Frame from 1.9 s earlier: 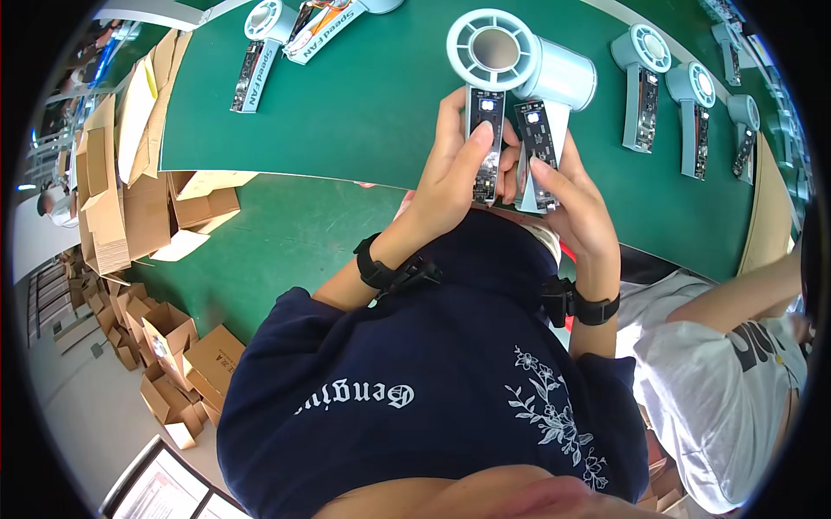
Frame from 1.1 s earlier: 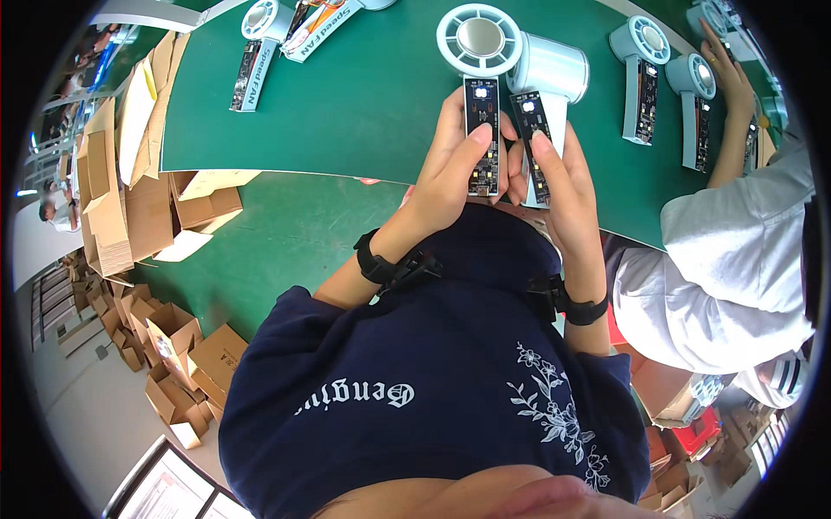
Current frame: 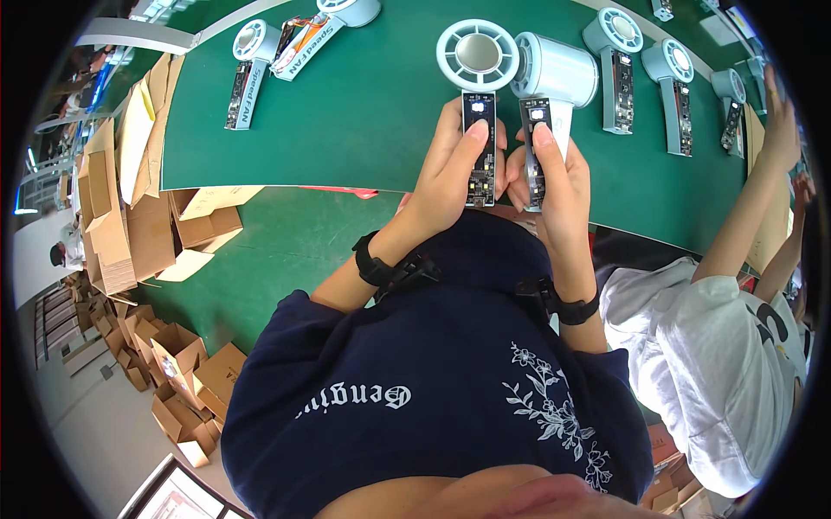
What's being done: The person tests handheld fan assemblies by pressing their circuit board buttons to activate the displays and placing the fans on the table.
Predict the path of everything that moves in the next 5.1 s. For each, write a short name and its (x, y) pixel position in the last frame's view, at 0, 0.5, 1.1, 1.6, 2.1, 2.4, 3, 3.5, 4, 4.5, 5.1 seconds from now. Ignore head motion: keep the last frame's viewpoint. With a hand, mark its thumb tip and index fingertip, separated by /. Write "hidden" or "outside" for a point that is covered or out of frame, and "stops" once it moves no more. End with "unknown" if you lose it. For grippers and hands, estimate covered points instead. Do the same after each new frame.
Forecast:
light blue handheld fan: (478, 93) (515, 53) (586, 62) (596, 66) stops
light blue fan with loose circuit board: (551, 104) (664, 142) (651, 107) stops
light blue handheld fan: hidden hidden hidden hidden hidden hidden hidden hidden (440, 76) (463, 72) (465, 78)
left hand: (477, 124)/(489, 102) (500, 62)/(522, 75) (584, 69)/(578, 91) (576, 58)/(516, 69) outside outside unknown
right hand: (547, 123)/(517, 130) (678, 157)/(646, 159) (654, 110)/(633, 128) (674, 106)/(662, 132) unknown

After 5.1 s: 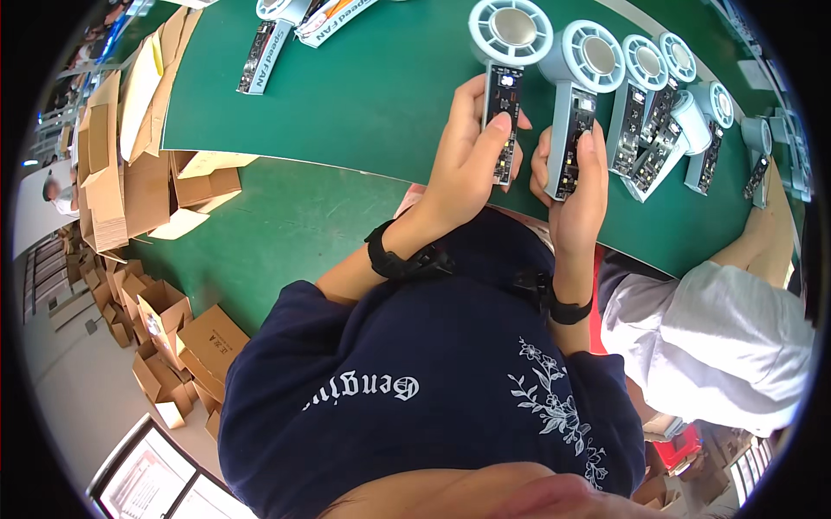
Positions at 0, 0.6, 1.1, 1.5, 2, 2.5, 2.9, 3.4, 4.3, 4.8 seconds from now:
light blue handheld fan: (505, 75) (518, 75) (518, 74) (523, 75) (513, 75) (499, 76) (517, 71) (565, 69) (587, 81) (647, 90)
light blue handheld fan: (578, 95) (573, 95) (571, 94) (574, 96) (577, 99) (582, 104) (596, 116) (677, 167) (679, 153) (700, 167)
left hand: (503, 116)/(503, 84) (497, 107)/(501, 81) (496, 108)/(499, 80) (498, 111)/(500, 81) (490, 107)/(499, 84) (486, 98)/(497, 91) (490, 97)/(504, 93) (531, 77)/(540, 95) (573, 81)/(569, 94) (651, 106)/(639, 124)

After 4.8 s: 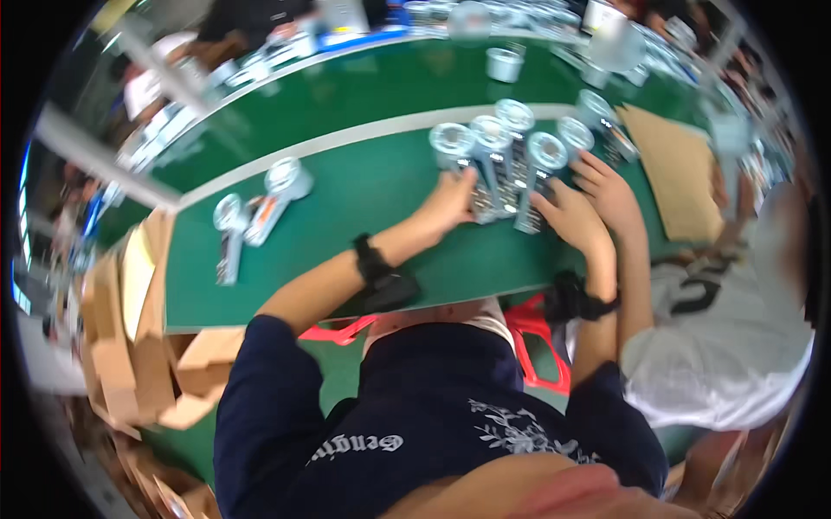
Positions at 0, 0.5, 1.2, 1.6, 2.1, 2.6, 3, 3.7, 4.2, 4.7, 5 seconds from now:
light blue handheld fan: (506, 62) (506, 62) (419, 29) (365, 57) (297, 95) (226, 157) (263, 215) (304, 211) (307, 209) (317, 213) (316, 209)
light blue handheld fan: (584, 67) (584, 67) (522, 49) (442, 49) (395, 54) (291, 61) (367, 209) (392, 211) (394, 215) (399, 237) (398, 224)
left hand: (476, 171)/(485, 187) (443, 103)/(425, 112) (430, 46)/(407, 38) (364, 71)/(391, 82) (343, 120)/(353, 128) (308, 184)/(335, 180) (331, 249)/(348, 226) (356, 250)/(365, 235) (360, 254)/(363, 235) (361, 265)/(368, 255) (354, 257)/(363, 249)
right hand: (531, 196)/(539, 189) (563, 35)/(570, 46) (536, 73)/(538, 56) (476, 69)/(453, 51) (400, 87)/(431, 95) (390, 57)/(390, 73) (405, 231)/(386, 251) (415, 236)/(396, 250) (412, 242)/(397, 254) (407, 265)/(396, 263) (409, 249)/(396, 246)

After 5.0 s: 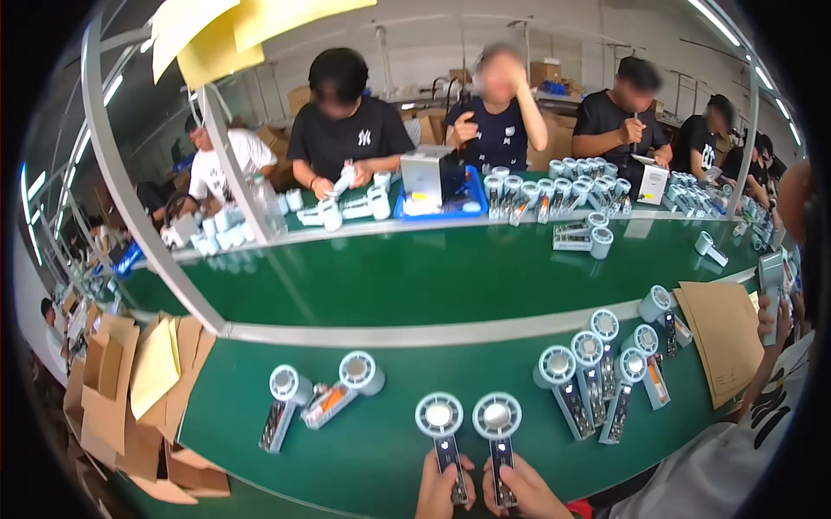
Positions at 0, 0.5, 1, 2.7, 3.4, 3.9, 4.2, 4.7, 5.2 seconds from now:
light blue handheld fan: (444, 441) (446, 437) (445, 435) (461, 438) (509, 420) (526, 405) (535, 407) (548, 408) (548, 408)
light blue handheld fan: (500, 442) (500, 438) (498, 436) (518, 438) (608, 449) (641, 428) (631, 427) (647, 406) (646, 408)
left hand: (441, 459)/(449, 450) (450, 464)/(456, 446) (450, 459)/(456, 440) (462, 456)/(466, 440) (499, 431)/(512, 429) (522, 414)/(529, 418) (542, 420)/(536, 427) (362, 406)/(347, 379) (329, 406)/(330, 377)
right hand: (503, 463)/(487, 456) (504, 461)/(485, 467) (510, 456)/(486, 463) (522, 451)/(500, 463) (613, 460)/(585, 471) (649, 439)/(626, 454) (637, 435)/(621, 449) (654, 411)/(660, 391) (664, 245)/(669, 237)

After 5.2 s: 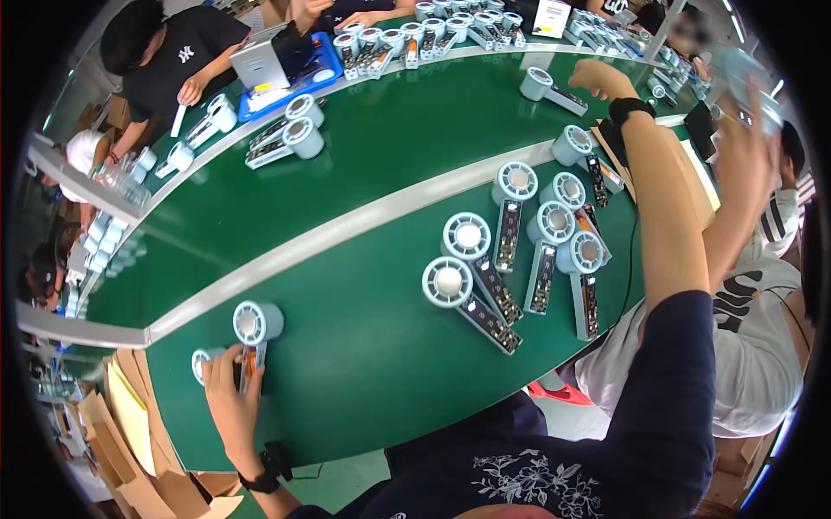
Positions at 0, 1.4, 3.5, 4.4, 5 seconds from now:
light blue fan with loose circuit board: (255, 344) (308, 358) (327, 372) (320, 375) (316, 382)
light blue handheld fan: (548, 90) (368, 381) (401, 362) (400, 362) (407, 358)
left hand: (252, 373)/(235, 347) (327, 381)/(327, 373) (379, 391)/(351, 378) (373, 391)/(345, 376) (370, 395)/(343, 381)
right hand: (570, 85)/(575, 77) (389, 363)/(393, 380) (426, 372)/(406, 373) (427, 373)/(408, 360) (432, 368)/(412, 357)

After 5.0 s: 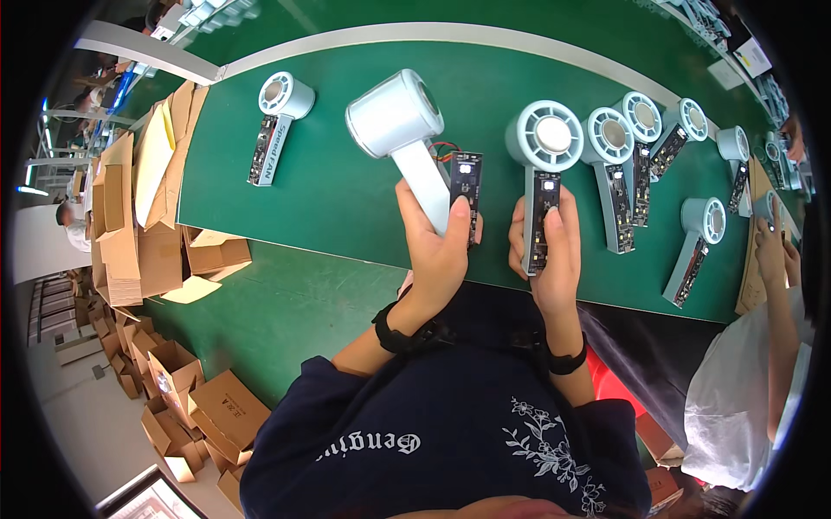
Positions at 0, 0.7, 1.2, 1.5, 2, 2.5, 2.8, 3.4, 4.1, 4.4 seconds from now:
light blue fan with loose circuit board: (410, 149) (420, 149) (423, 139) (427, 146) (433, 150) (450, 135) (495, 111) (555, 110) (694, 189) (679, 187)
light blue handheld fan: (543, 174) (543, 177) (540, 180) (545, 182) (552, 187) (683, 244) (740, 257) (758, 261) (698, 241) (696, 243)
left hand: (463, 198)/(439, 168) (468, 200)/(442, 169) (464, 182)/(449, 164) (467, 189)/(450, 162) (483, 189)/(454, 158) (506, 187)/(468, 139) (549, 175)/(510, 127) (594, 179)/(562, 149) (706, 234)/(683, 224) (693, 210)/(664, 209)
right hand: (553, 207)/(533, 187) (551, 210)/(535, 185) (549, 206)/(527, 194) (553, 207)/(530, 197) (557, 209)/(535, 199) (668, 256)/(671, 224) (718, 270)/(722, 232) (739, 279)/(729, 253) (701, 251)/(699, 260) (755, 163)/(756, 180)

